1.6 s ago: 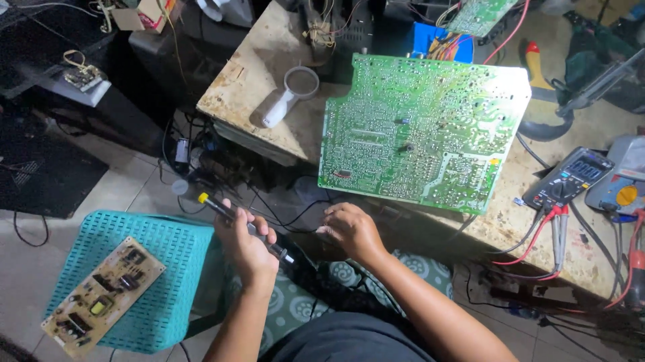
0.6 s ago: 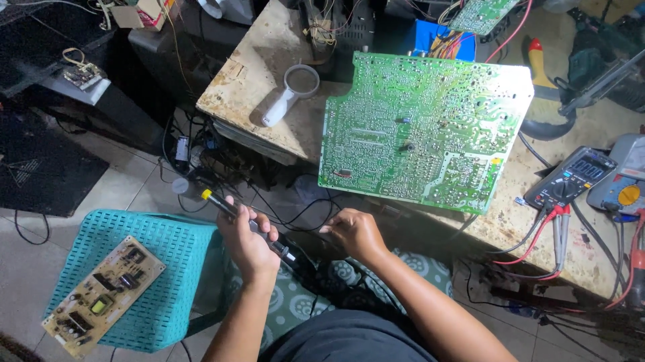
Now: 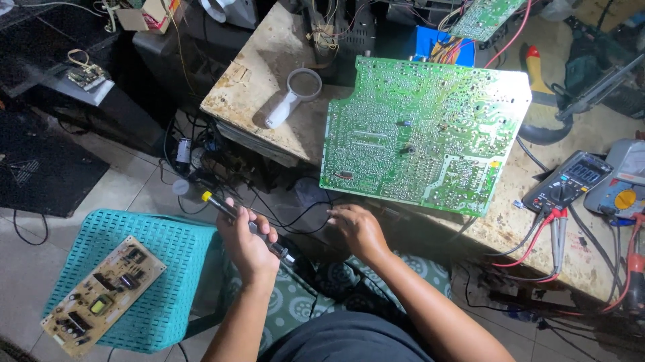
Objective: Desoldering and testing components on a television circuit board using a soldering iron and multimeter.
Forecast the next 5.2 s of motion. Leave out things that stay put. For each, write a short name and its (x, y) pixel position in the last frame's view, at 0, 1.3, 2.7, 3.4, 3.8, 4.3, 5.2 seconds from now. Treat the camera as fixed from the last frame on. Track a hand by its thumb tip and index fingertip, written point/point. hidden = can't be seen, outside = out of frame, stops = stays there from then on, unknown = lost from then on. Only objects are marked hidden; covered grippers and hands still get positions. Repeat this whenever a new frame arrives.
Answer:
black and yellow desoldering pump: (248, 229) (297, 225) (227, 133) (234, 91) stops
small grey component: hidden hidden hidden hidden hidden (492, 201) (426, 244)
left hand: (239, 208)/(232, 200) (323, 227)/(313, 227) (228, 124)/(208, 114) (230, 78)/(221, 80) (224, 75)/(216, 76) (217, 75)/(212, 78) (396, 238)/(399, 213)
right hand: (327, 223)/(332, 218) (342, 214)/(335, 215) (392, 251)/(394, 236) (468, 212)/(471, 194) (478, 212)/(469, 194) (493, 210)/(493, 195) (430, 259)/(423, 244)

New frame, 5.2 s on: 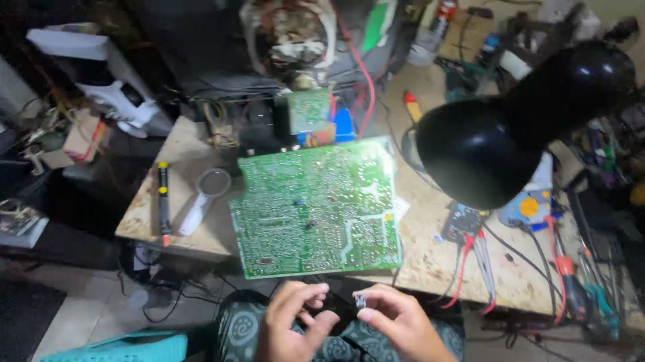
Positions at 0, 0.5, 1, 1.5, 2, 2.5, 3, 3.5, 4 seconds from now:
finned aluminium heatsink: (401, 208) hidden hidden hidden hidden hidden (398, 204) (440, 243) (431, 253)
small grey component: (360, 301) (205, 184) hidden hidden hidden hidden hidden hidden hidden
left hand: (319, 311)/(315, 286) (212, 191)/(199, 179) (167, 161)/(155, 155) (289, 304)/(275, 290) (440, 329)/(461, 313) (358, 320)/(361, 302) (259, 309)/(251, 301) (257, 306)/(247, 299) (261, 302)/(250, 298)
right hand: (366, 316)/(358, 301) (338, 328)/(334, 299) (383, 332)/(375, 313) (417, 325)/(418, 309) (523, 251)/(530, 235) (458, 213)/(464, 192) (396, 219)/(403, 191) (441, 268)/(449, 222) (437, 278)/(442, 238)

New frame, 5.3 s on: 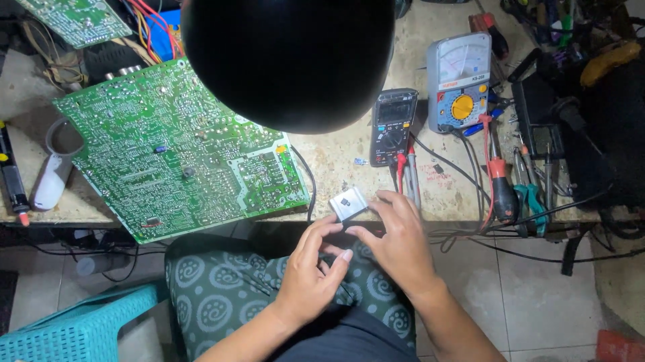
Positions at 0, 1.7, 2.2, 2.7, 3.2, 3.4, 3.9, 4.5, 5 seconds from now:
finned aluminium heatsink: (349, 204) (355, 198) (355, 198) (355, 198) (355, 198) (355, 198) (353, 180) (360, 172) (360, 172)
small black transistor: (360, 161) (360, 161) (360, 161) (359, 171) (455, 188) (454, 190) (448, 191) (444, 186) (444, 186)
right hand: (353, 231)/(368, 203) (424, 168)/(425, 160) (433, 168)/(436, 160) (368, 180)/(366, 165) (453, 195)/(456, 187) (459, 207)/(462, 198) (451, 203)/(455, 190) (483, 231)/(482, 218) (530, 219)/(552, 207)

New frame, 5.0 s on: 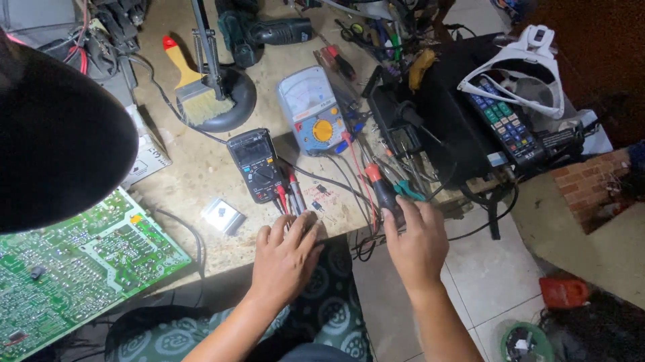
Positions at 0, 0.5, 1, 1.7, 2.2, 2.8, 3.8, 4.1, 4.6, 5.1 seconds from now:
left hand: (317, 247)/(317, 218) (302, 241)/(292, 218) (296, 247)/(289, 218) (294, 246)/(287, 219) (298, 252)/(289, 222) (364, 263)/(364, 250) (364, 168)/(371, 170) (339, 166)/(351, 169) (358, 227)/(357, 230) (363, 239)/(353, 245)
right hand: (388, 213)/(400, 198) (394, 191)/(402, 179) (436, 185)/(442, 171) (438, 195)/(443, 172) (379, 242)/(393, 228) (374, 247)/(375, 233) (448, 300)/(448, 298) (599, 257)/(586, 249) unknown

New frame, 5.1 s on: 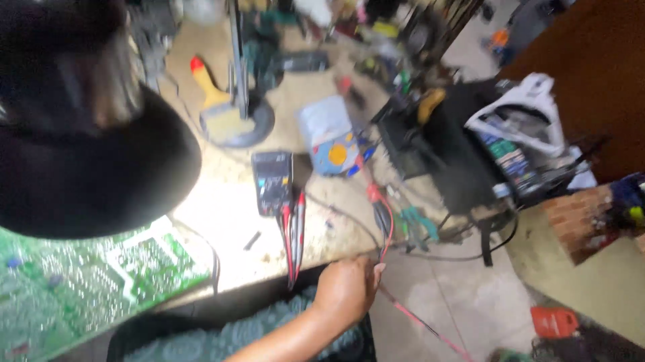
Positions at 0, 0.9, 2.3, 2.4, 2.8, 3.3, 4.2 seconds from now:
test probe with red lead: hidden (374, 244) (351, 234) (359, 234) stops
test probe with black lead: hidden (291, 266) (281, 245) (282, 246) (291, 246) stops
left hand: (378, 270)/(367, 276) (309, 255)/(312, 236) (299, 234)/(295, 228) (303, 235)/(299, 231) (310, 240)/(301, 239) stops

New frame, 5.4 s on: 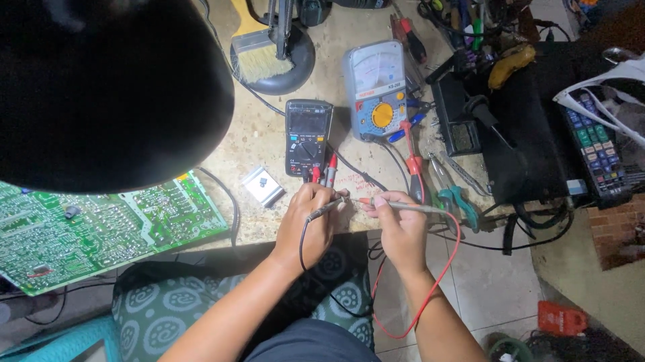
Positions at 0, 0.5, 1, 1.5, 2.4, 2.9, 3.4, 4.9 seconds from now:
left hand: (343, 206)/(334, 202) (343, 205)/(334, 202) (342, 207)/(334, 203) (342, 206)/(333, 202) (341, 214)/(336, 215) unknown

